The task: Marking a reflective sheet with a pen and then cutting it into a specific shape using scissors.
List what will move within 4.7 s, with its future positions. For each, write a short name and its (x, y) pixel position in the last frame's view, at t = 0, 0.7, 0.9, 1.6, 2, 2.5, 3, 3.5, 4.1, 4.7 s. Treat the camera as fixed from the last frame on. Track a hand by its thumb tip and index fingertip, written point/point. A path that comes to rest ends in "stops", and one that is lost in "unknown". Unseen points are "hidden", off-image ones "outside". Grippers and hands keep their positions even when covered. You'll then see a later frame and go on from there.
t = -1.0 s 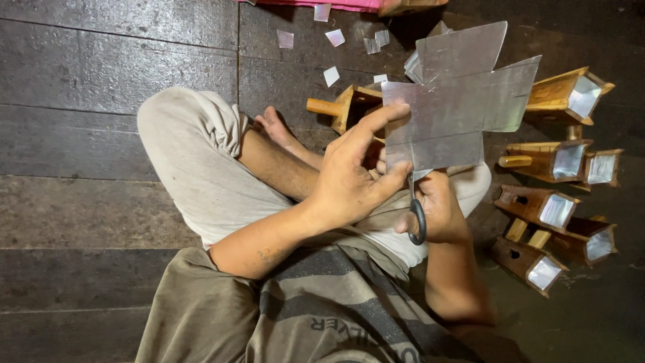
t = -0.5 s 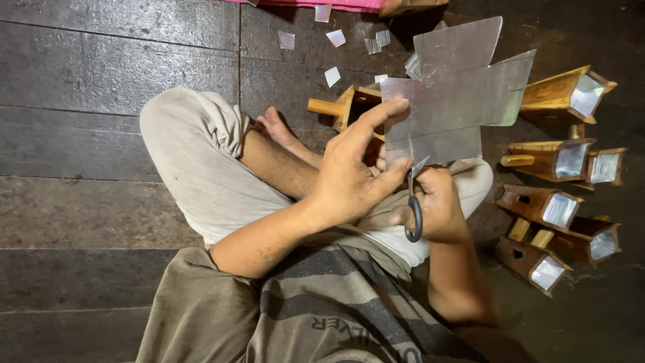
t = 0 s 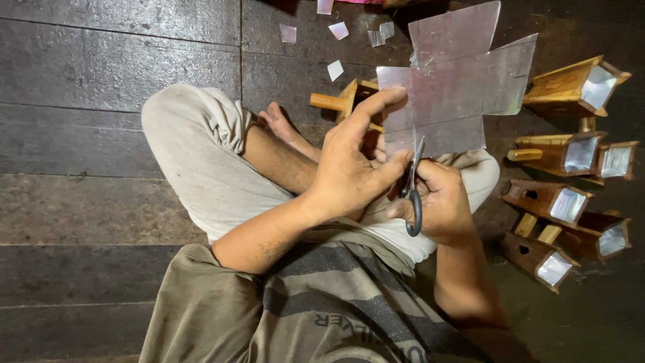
cross-shaped reflective metal sheet: (453, 87) (453, 88) (446, 85) (437, 84) (432, 82) (393, 75) (398, 78) (399, 82) (398, 83) (405, 82)
black-handled scissors: (413, 188) (411, 186) (410, 184) (405, 181) (404, 178) (391, 192) (394, 189) (403, 190) (398, 195) (405, 194)
left hand: (401, 153)/(389, 90) (398, 154)/(383, 90) (396, 148)/(382, 85) (395, 144)/(380, 80) (392, 146)/(374, 90) (378, 125)/(372, 95) (389, 138)/(381, 111) (394, 144)/(387, 118) (394, 144)/(385, 113) (392, 145)/(388, 118)
right hand: (374, 213)/(388, 184) (381, 213)/(392, 191) (378, 210)/(389, 186) (368, 204)/(374, 163) (367, 195)/(379, 165) (362, 215)/(374, 170) (363, 207)/(373, 177) (365, 209)/(366, 173) (357, 208)/(364, 172) (387, 213)/(372, 171)

